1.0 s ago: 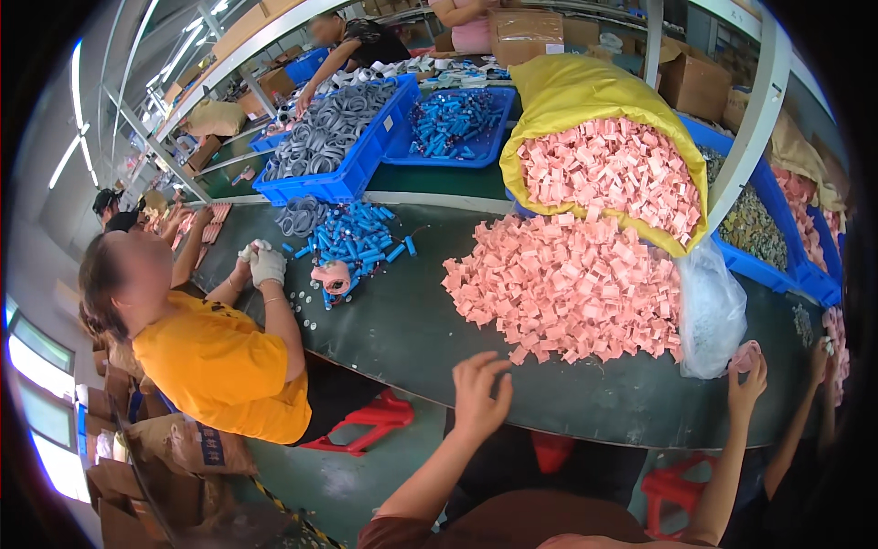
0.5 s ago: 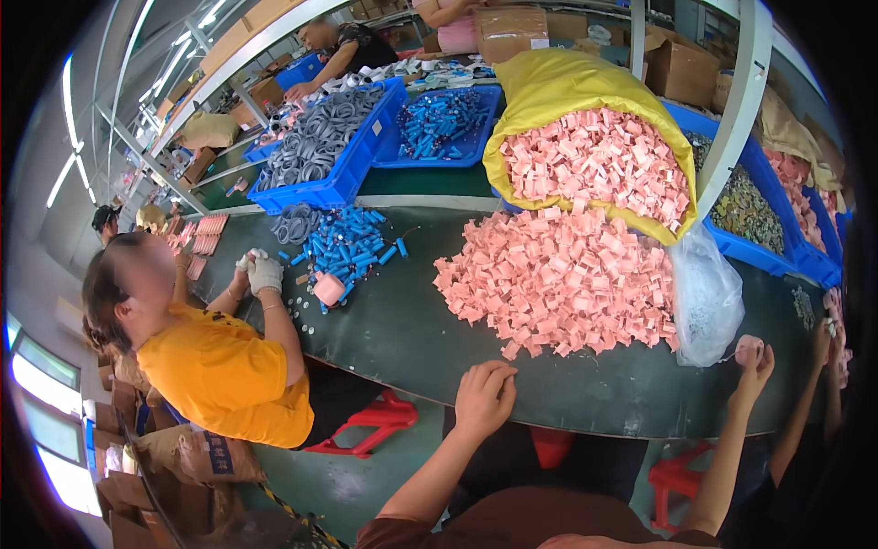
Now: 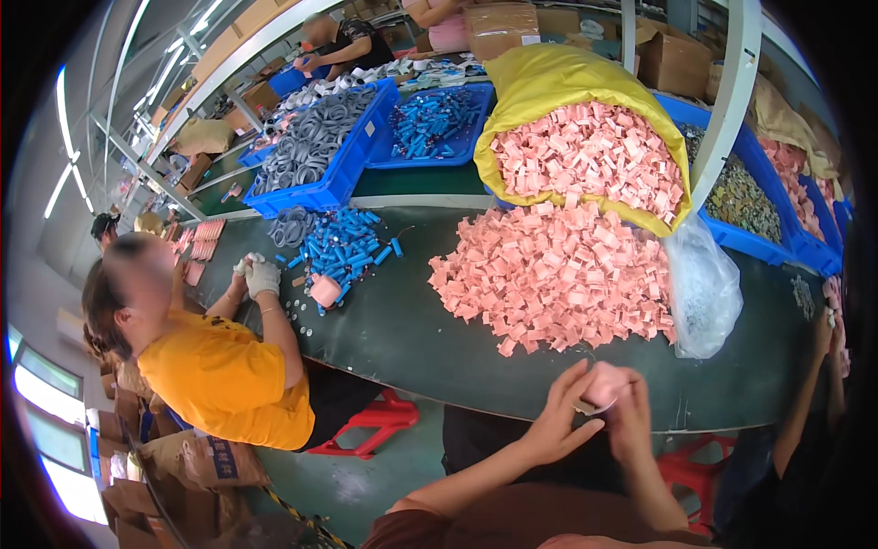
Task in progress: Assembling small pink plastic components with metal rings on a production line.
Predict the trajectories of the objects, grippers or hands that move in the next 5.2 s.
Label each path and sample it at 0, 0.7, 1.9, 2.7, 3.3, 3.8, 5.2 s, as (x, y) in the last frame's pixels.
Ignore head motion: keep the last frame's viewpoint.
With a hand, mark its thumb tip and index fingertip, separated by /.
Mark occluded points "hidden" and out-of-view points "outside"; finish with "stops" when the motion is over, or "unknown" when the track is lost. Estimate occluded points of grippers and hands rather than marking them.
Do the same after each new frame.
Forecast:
pink cylindrical housing with wired circuit board: (604, 386) (581, 392) (568, 394) (580, 397) (585, 384) (588, 389) (570, 402)
left hand: (597, 419)/(589, 370) (582, 407)/(586, 377) (575, 402)/(573, 376) (576, 405)/(577, 374) (584, 386)/(582, 369) (579, 390)/(587, 365) (573, 396)/(574, 385)
right hand: (628, 385)/(621, 373) (585, 389)/(584, 370) (603, 385)/(605, 375) (605, 372)/(614, 349) (612, 372)/(626, 342) (620, 354)/(620, 332) (584, 395)/(582, 389)

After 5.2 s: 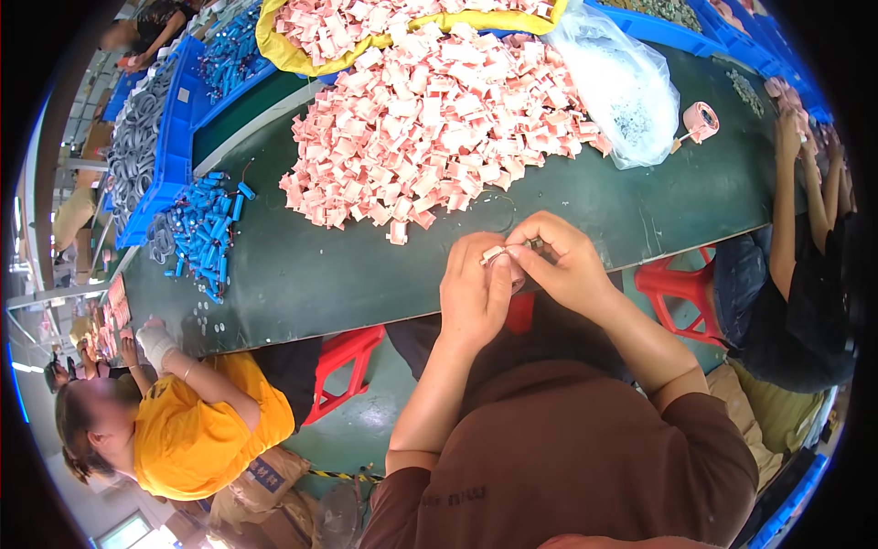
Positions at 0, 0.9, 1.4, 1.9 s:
pink cylindrical housing with wired circuit board: (503, 268) (497, 286) (489, 289) (485, 266)
small pink plastic clip: hidden (502, 211) (503, 231) (503, 252)
left hand: (503, 260)/(500, 246) (487, 264)/(492, 253) (487, 268)/(493, 259) (483, 254)/(479, 230)
right hand: (517, 253)/(512, 247) (507, 201)/(513, 199) (511, 258)/(494, 248) (512, 269)/(500, 239)

